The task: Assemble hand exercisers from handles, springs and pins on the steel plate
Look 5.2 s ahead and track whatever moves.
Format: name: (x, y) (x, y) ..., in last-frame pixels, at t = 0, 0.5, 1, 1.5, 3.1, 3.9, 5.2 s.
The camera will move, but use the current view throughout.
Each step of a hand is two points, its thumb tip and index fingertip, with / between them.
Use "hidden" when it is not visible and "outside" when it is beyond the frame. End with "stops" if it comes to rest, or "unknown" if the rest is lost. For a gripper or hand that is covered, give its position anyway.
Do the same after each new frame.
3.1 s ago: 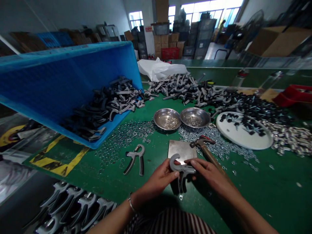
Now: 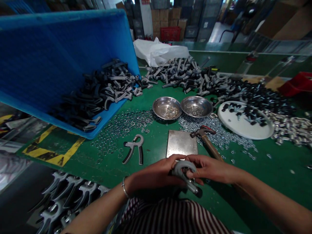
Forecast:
grey and black hand exerciser: (185, 174) (185, 168) (180, 161) (182, 171) (183, 147) stops
claw hammer with wooden handle: (210, 146) (210, 146) (210, 146) (210, 146) (210, 146) (199, 135) (203, 139)
left hand: (185, 185)/(190, 160) (186, 177)/(187, 151) (185, 171)/(180, 149) (189, 188)/(185, 166) (195, 108)/(197, 109) (195, 112)/(195, 112) (184, 152)/(177, 131)
right hand: (188, 176)/(181, 171) (189, 164)/(187, 162) (186, 162)/(187, 167) (186, 173)/(184, 175) (204, 117)/(200, 117) (192, 138)/(192, 140) (198, 148)/(198, 152)

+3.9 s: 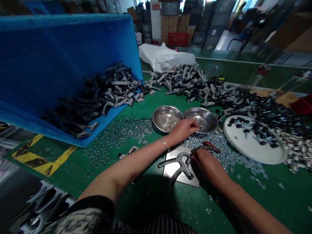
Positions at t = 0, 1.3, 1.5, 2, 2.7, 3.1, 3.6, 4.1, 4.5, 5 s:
grey and black hand exerciser: (182, 166) (184, 165) (185, 163) (181, 169) (182, 171) (190, 178) (194, 182) (198, 188) (184, 166) (182, 163)
claw hammer with wooden handle: (201, 157) (205, 170) (224, 182) (224, 186) stops
left hand: (198, 129)/(198, 128) (183, 173)/(177, 147) (185, 168)/(180, 149) (167, 168)/(167, 159) (171, 176)/(170, 169) (174, 180)/(173, 173) (175, 189)/(175, 182) (176, 199)/(176, 192) (178, 181)/(172, 160) (178, 171)/(176, 156)
right hand: (193, 157)/(193, 159) (199, 173)/(200, 177) (221, 173)/(220, 182) (212, 148)/(216, 150) (192, 174)/(190, 167) (198, 183)/(194, 173) (200, 189)/(196, 176) (201, 193)/(197, 182) (188, 176)/(184, 173) (215, 146)/(218, 148)

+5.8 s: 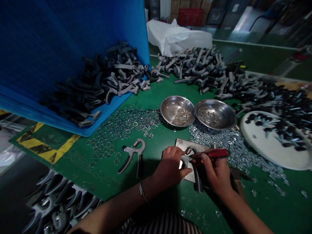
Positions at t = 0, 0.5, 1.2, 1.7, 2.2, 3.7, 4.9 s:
claw hammer with wooden handle: (239, 186) (239, 186) (239, 186) (239, 186) (239, 186) (239, 186) (252, 198)
small red-handled screwdriver: (214, 154) (221, 135) (233, 141) stops
left hand: (191, 172)/(187, 156) (191, 170)/(187, 155) (174, 133)/(175, 133) (180, 115)/(181, 116) (182, 110)/(183, 111) (190, 159)/(187, 158) (183, 160)/(191, 156)
right hand: (203, 156)/(202, 156) (212, 138)/(208, 142) (238, 145)/(241, 145) (179, 120)/(182, 118) (188, 110)/(187, 112) (203, 173)/(191, 163) (248, 215)/(238, 204)

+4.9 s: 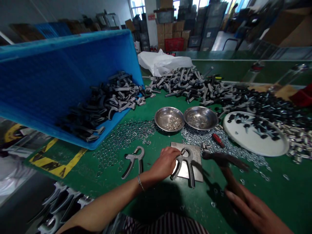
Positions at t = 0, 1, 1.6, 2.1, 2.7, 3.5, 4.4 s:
claw hammer with wooden handle: (230, 179) hidden (215, 169) (215, 169) (217, 167) (219, 167) (204, 150)
left hand: (176, 159)/(183, 154) (171, 123)/(172, 124) (173, 140)/(172, 139) (184, 148)/(185, 146) (187, 148)/(187, 147) (186, 147)/(184, 149) (180, 157)/(177, 155)

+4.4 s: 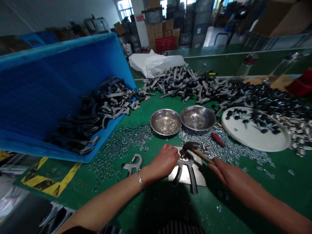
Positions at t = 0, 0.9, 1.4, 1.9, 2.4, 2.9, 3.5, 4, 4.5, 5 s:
grey and black hand exerciser: (185, 164) (184, 166) (174, 175) (178, 209) (184, 198) (178, 206) (187, 219) (189, 212) (134, 168) (129, 168)
claw hammer with wooden handle: (203, 157) (226, 171) outside stops
left hand: (179, 162)/(177, 161) (178, 169)/(176, 164) (189, 192)/(188, 181) (184, 230)/outside (198, 222)/(198, 220) (193, 232)/outside (183, 226)/(184, 216) (191, 233)/(191, 215) (139, 169)/(123, 158) (163, 145)/(166, 144)
right hand: (212, 165)/(215, 172) (232, 175)/(229, 175) (178, 210)/(178, 210) outside/(199, 216) (201, 186)/(201, 201) (208, 210)/(204, 209) (184, 191)/(191, 209) (185, 188)/(190, 207) (214, 153)/(214, 155) (212, 141)/(214, 140)

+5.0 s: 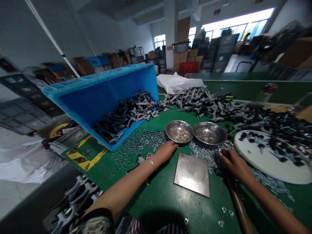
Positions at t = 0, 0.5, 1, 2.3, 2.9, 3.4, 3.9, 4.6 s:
single grey and black handle: hidden hidden hidden hidden hidden (176, 164) (186, 186) (168, 180)
small steel spring: hidden (214, 152) (202, 160) hidden hidden (200, 172) (199, 182) (168, 175)
left hand: (174, 149)/(176, 149) (176, 149)/(178, 150) (190, 163)/(191, 161) (173, 157)/(177, 152) unknown
right hand: (220, 155)/(221, 155) (213, 150)/(215, 152) (204, 157)/(202, 158) unknown

